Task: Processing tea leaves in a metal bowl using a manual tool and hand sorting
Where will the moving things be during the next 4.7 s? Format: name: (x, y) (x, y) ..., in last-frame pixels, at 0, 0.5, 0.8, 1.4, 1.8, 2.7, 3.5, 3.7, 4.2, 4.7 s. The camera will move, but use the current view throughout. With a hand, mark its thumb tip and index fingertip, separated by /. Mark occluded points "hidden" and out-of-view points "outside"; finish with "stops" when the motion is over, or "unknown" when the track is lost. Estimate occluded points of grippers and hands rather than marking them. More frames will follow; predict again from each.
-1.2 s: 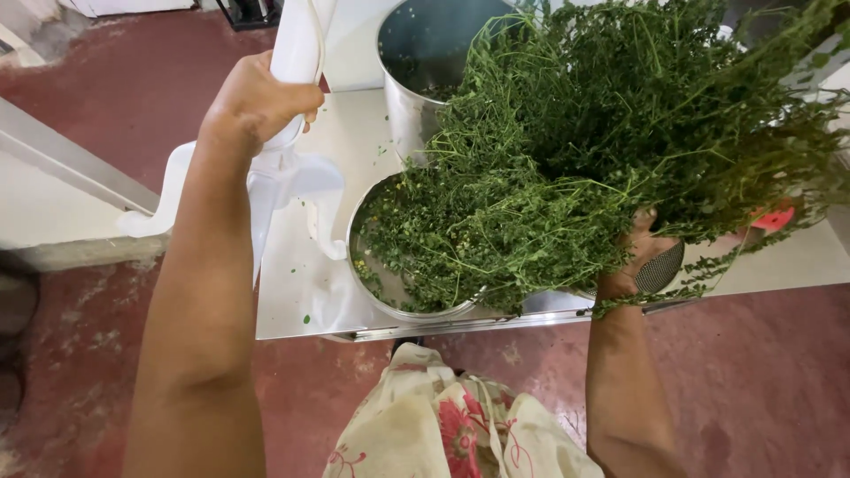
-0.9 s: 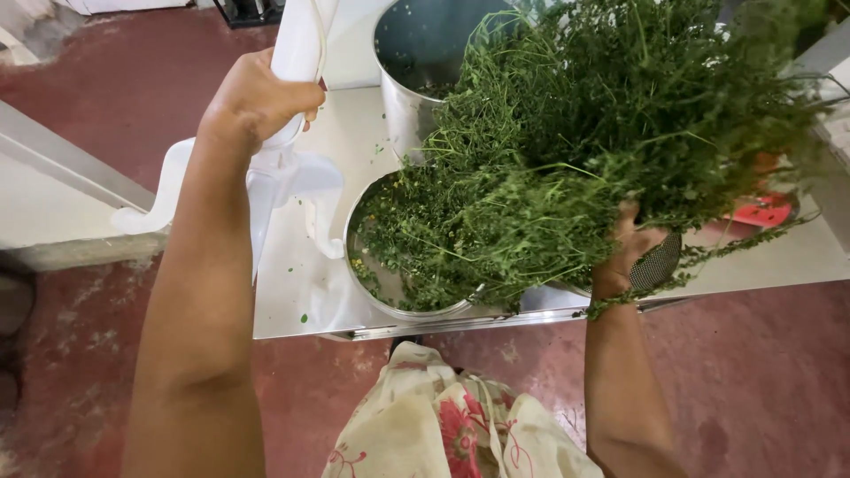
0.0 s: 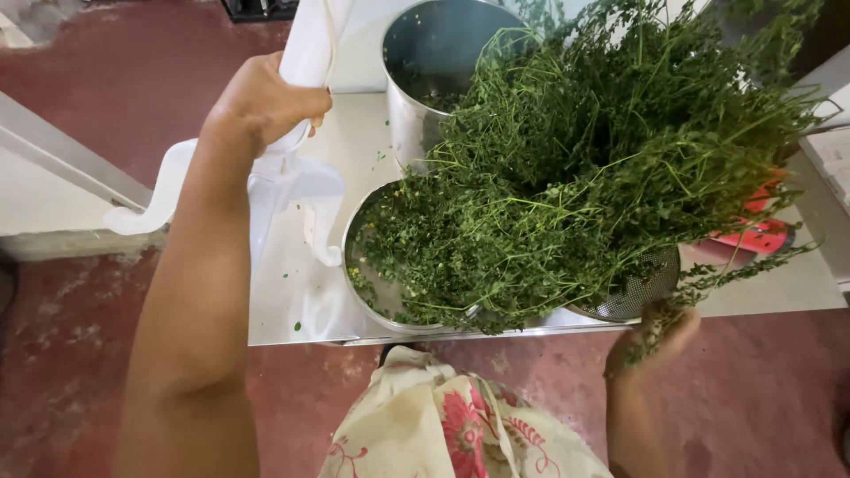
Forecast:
white pedestal fan stand: (282, 143) (279, 141) (286, 141) (297, 136) (283, 140) (284, 139) (291, 138) (291, 138) (303, 135) (292, 135)
left hand: (313, 108)/(313, 107) (307, 110)/(311, 105) (315, 107)/(317, 102) (334, 107)/(323, 91) (318, 105)/(306, 88) (311, 115)/(313, 103) (318, 115)/(318, 107) (321, 113)/(324, 107) (332, 115)/(328, 108) (317, 121)/(313, 112)
right hand: (685, 310)/(679, 304) (507, 142)/(521, 108) (486, 174)/(552, 128) (516, 178)/(541, 153) (519, 169)/(541, 147) (529, 169)/(542, 150) (504, 202)/(535, 160) (493, 238)/(511, 205) (497, 235)/(510, 206) (497, 246)/(513, 215)

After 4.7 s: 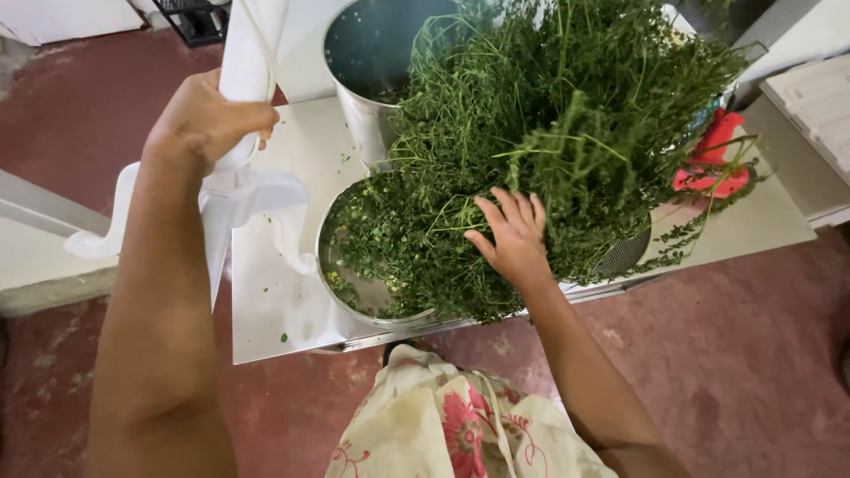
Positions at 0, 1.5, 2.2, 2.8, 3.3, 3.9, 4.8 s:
bunch of leafy green branches: (547, 143) (544, 151) (546, 142) (530, 136) (538, 145) (543, 139) (556, 154)
left hand: (259, 133)/(253, 125) (252, 135)/(250, 122) (253, 125)/(250, 121) (250, 122)/(257, 123) (254, 129)/(264, 127) (266, 128)/(279, 110) (265, 102)/(256, 90)
right hand: (468, 232)/(480, 200) (462, 235)/(469, 206) (462, 234)/(468, 207) (462, 233)/(469, 207) (457, 234)/(464, 200) (458, 228)/(467, 199) (480, 166)/(492, 144)

